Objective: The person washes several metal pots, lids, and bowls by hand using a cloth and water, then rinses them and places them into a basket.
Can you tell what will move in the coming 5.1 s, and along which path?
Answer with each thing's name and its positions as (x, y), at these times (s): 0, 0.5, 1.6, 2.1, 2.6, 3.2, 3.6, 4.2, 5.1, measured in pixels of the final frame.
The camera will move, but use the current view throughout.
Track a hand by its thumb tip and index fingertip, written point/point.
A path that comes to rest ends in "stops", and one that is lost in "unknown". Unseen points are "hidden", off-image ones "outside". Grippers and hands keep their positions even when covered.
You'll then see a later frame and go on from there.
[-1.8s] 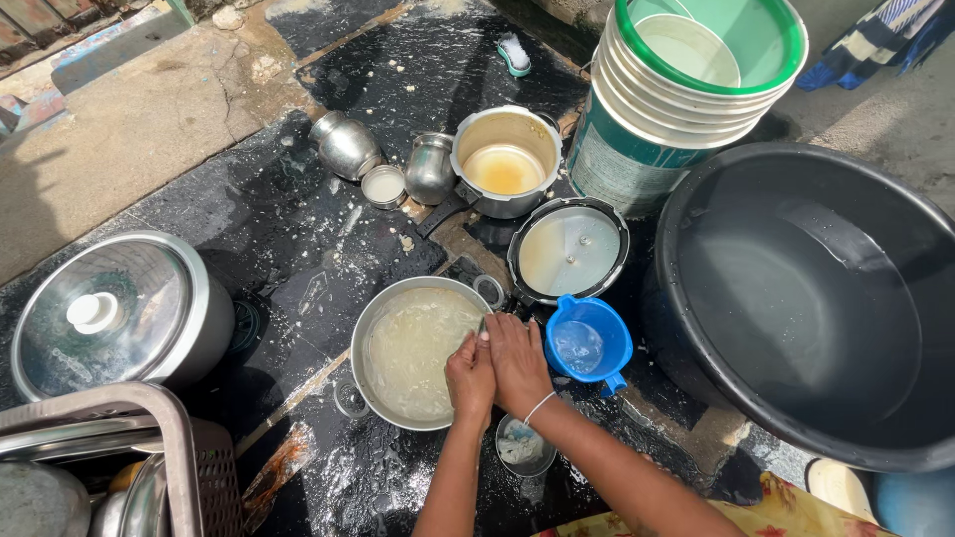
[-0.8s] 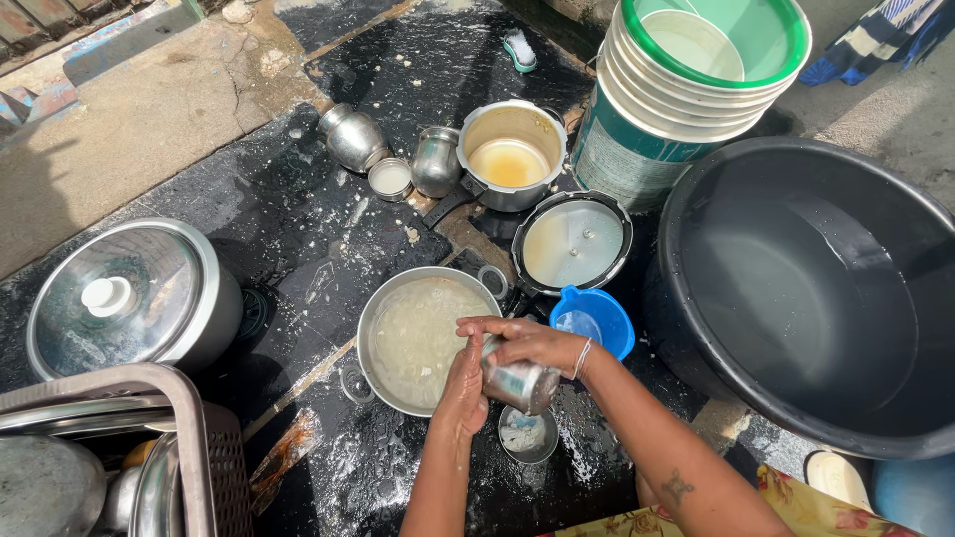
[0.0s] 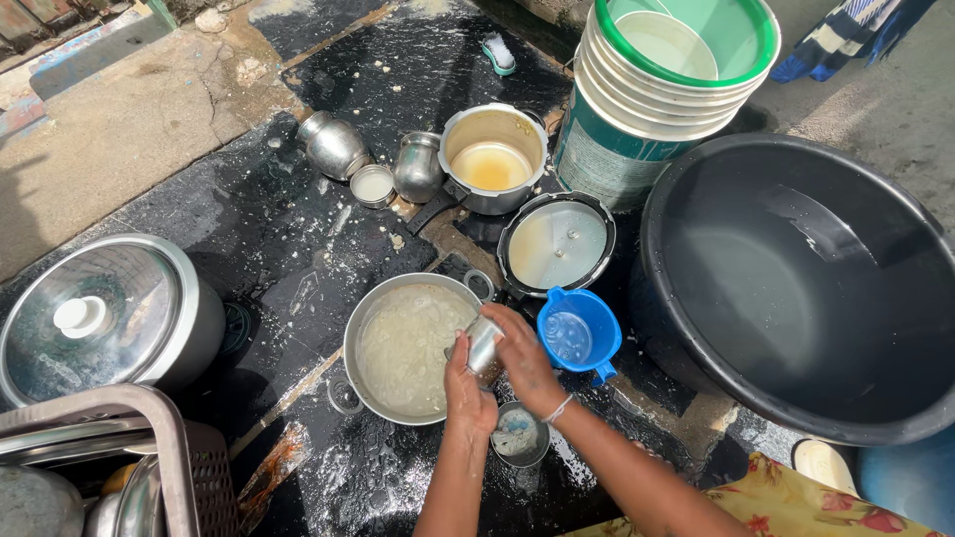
small steel tumbler: (480, 346) (491, 355) (528, 380) (508, 326) (498, 354) (506, 354) (501, 359) (494, 328) (545, 292)
left hand: (462, 335)/(479, 329) (450, 338)/(481, 345) (474, 327)/(498, 330) (480, 327)/(515, 317) (488, 333)/(498, 332) (455, 330)/(499, 341) (475, 326)/(505, 335) (500, 304)/(473, 315) (555, 289)/(553, 288)
right hand: (501, 327)/(479, 323) (486, 378)/(485, 350) (501, 381)/(469, 326) (526, 342)/(538, 317) (505, 333)/(486, 321) (500, 411)/(485, 364) (507, 390)/(488, 330) (720, 247)/(704, 252) (765, 281)/(749, 285)

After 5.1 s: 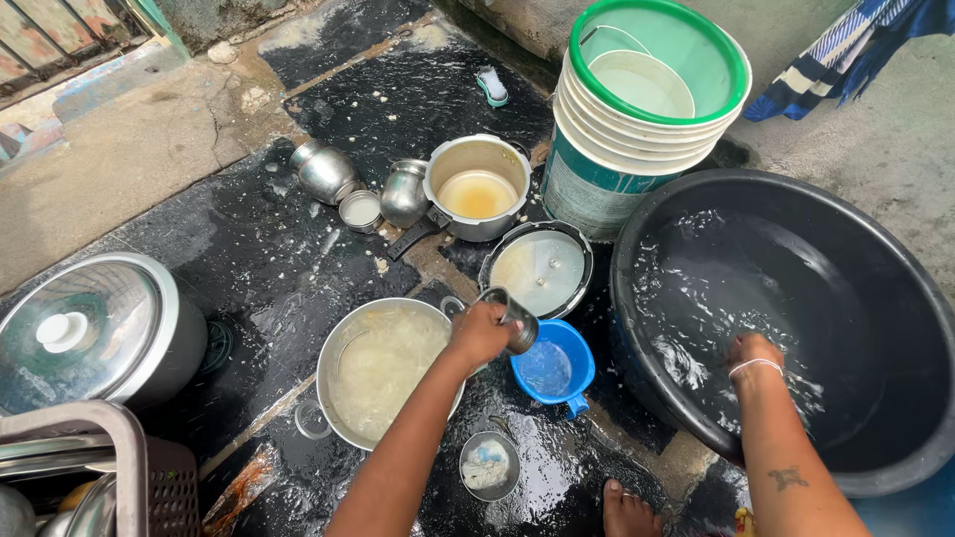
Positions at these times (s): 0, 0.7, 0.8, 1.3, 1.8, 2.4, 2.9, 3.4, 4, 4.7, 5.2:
small steel tumbler: (510, 322) (469, 341) (472, 361) (446, 384) (442, 347) (487, 342) (489, 340) (478, 360) (464, 345) (496, 346) (507, 359)
left hand: (519, 319)/(519, 318) (473, 336)/(459, 312) (442, 341)/(441, 333) (425, 359)/(444, 362) (459, 339)/(416, 319) (455, 323)/(483, 330) (457, 325)/(476, 328) (455, 339)/(468, 345) (475, 336)/(438, 317) (473, 334)/(491, 334) (472, 331)/(498, 329)
right hand: (739, 315)/(723, 319) (482, 343)/(480, 341) (467, 376)/(458, 370) (446, 417)/(440, 407) (641, 278)/(637, 275) (540, 322)/(522, 325) (712, 301)/(694, 313) (466, 382)/(465, 375) (600, 301)/(595, 297) (505, 331)/(496, 345) (538, 324)/(519, 338)

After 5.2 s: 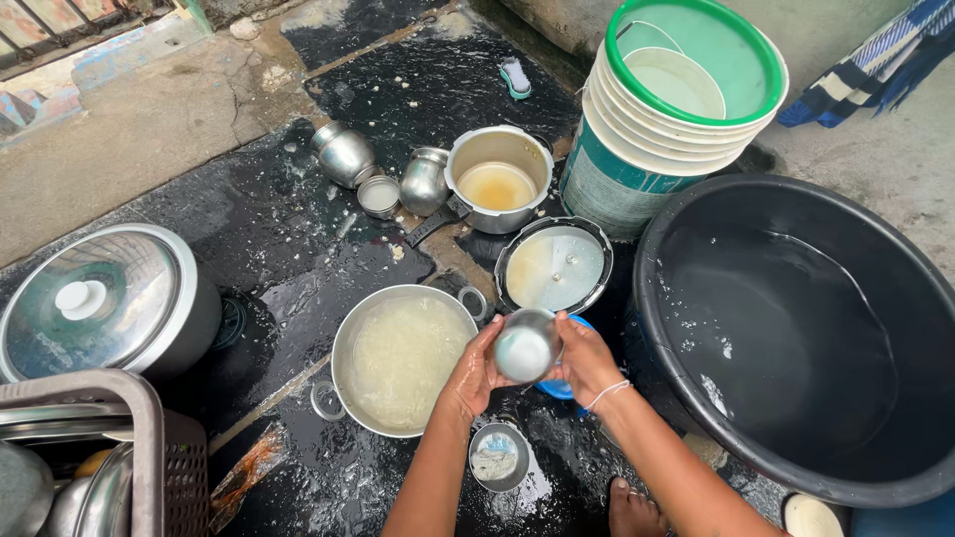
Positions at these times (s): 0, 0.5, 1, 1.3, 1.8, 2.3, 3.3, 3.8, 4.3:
small steel tumbler: (527, 346) (709, 352) (691, 350) (735, 292) (482, 341) (20, 501) outside outside outside
left hand: (495, 316)/(518, 316) (467, 328)/(478, 328) (458, 331)/(468, 332) (462, 333)/(471, 332) (481, 385)/(432, 323) (66, 523)/outside outside outside outside/(109, 483)
right hand: (559, 313)/(539, 326) (696, 316)/(704, 322) (686, 326)/(696, 333) (782, 282)/(760, 275) (528, 309)/(505, 307) (414, 335)/(402, 354) (452, 338)/(442, 355) (459, 344)/(449, 360) (475, 385)/(473, 381)

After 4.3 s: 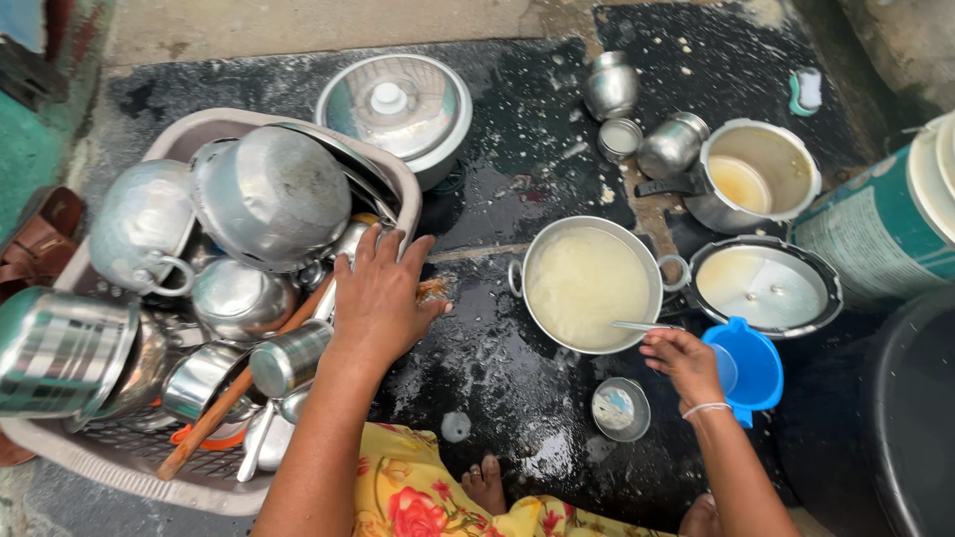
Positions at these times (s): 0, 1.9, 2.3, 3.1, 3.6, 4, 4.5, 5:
steel serving spoon: (633, 325) (633, 325) (636, 327) (570, 316) (565, 344) (600, 343) (623, 329) (608, 343)
small soapy scrub cloth: (610, 410) (616, 407) (654, 414) (646, 423) (670, 370) (647, 322) (629, 331) (651, 311)
left hand: (443, 313)/(423, 240) (427, 313)/(381, 273) (633, 328)/(618, 316) (584, 338)/(574, 317) (565, 369)/(562, 355) (613, 358)/(605, 354) (616, 358)/(607, 349) (618, 358)/(610, 359)
right hand: (655, 340)/(650, 337) (617, 423)/(618, 409) (656, 431)/(657, 417) (656, 432)/(654, 420) (676, 357)/(666, 348) (646, 356)/(640, 323) (627, 371)/(631, 321) (632, 363)/(644, 309)

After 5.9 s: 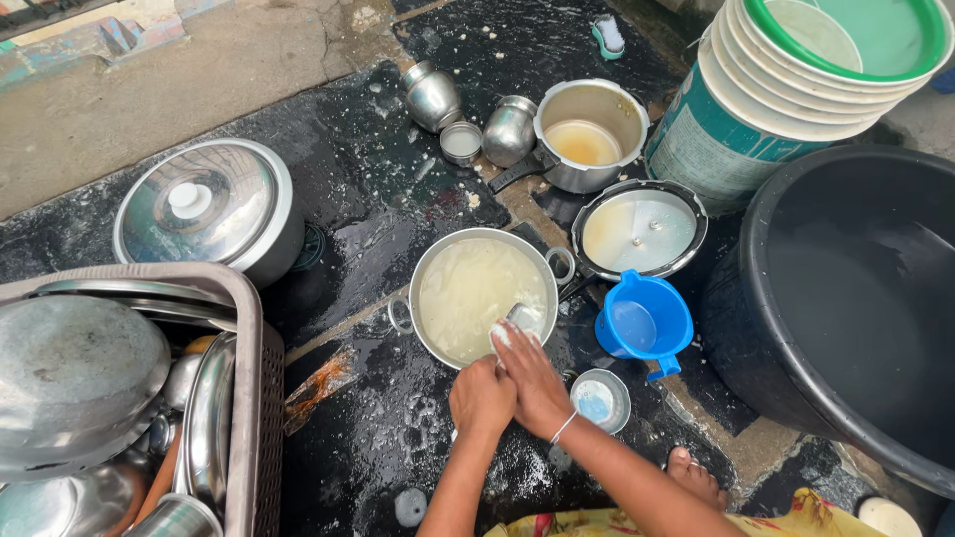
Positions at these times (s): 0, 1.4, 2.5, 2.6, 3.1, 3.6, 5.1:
steel serving spoon: (516, 328) (527, 356) (538, 355) (534, 355) (509, 374) (512, 369) (538, 350)
small soapy scrub cloth: (500, 337) (533, 308) (585, 311) (549, 345) (513, 311) hidden hidden
left hand: (499, 365)/(499, 364) (518, 375)/(516, 378) (515, 383)/(515, 383) (516, 384)/(516, 384) (507, 385)/(508, 387) (503, 385)/(505, 384) (511, 381)/(510, 373)
right hand: (503, 375)/(497, 327) (520, 308)/(521, 285) (567, 290)/(564, 286) (543, 308)/(539, 297) (510, 336)/(518, 298) (510, 325)/(514, 285) (573, 280)/(579, 295)

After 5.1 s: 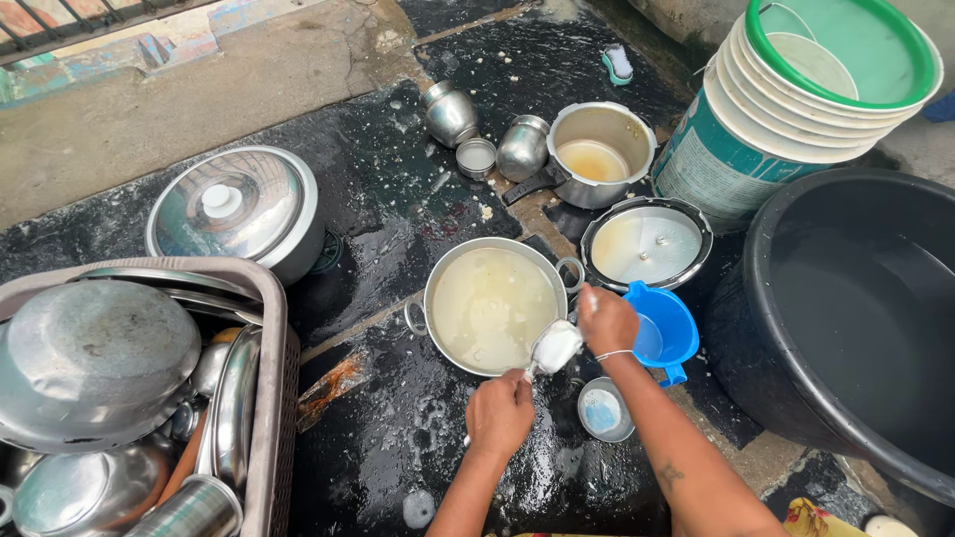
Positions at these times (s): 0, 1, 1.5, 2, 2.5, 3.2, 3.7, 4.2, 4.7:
steel serving spoon: (548, 355) (521, 368) (522, 365) (501, 384) (515, 371) (541, 350) (478, 351) (478, 363) (473, 361)
small soapy scrub cloth: hidden (537, 347) (534, 346) (500, 334) (522, 318) (552, 342) (512, 344) (515, 385) (517, 387)
left hand: (523, 381)/(521, 374) (512, 386)/(506, 373) (511, 383)/(506, 369) (507, 385)/(505, 371) (507, 385)/(504, 372) (517, 387)/(516, 365) (488, 340)/(500, 327) (461, 332)/(486, 324) (448, 329)/(470, 324)
right hand: (583, 288)/(588, 303) (537, 315)/(528, 315) (533, 314)/(529, 307) (511, 342)/(507, 335) (523, 320)/(520, 315) (578, 311)/(558, 312) (501, 321)/(485, 340) (500, 360)/(500, 388) (501, 360)/(501, 386)

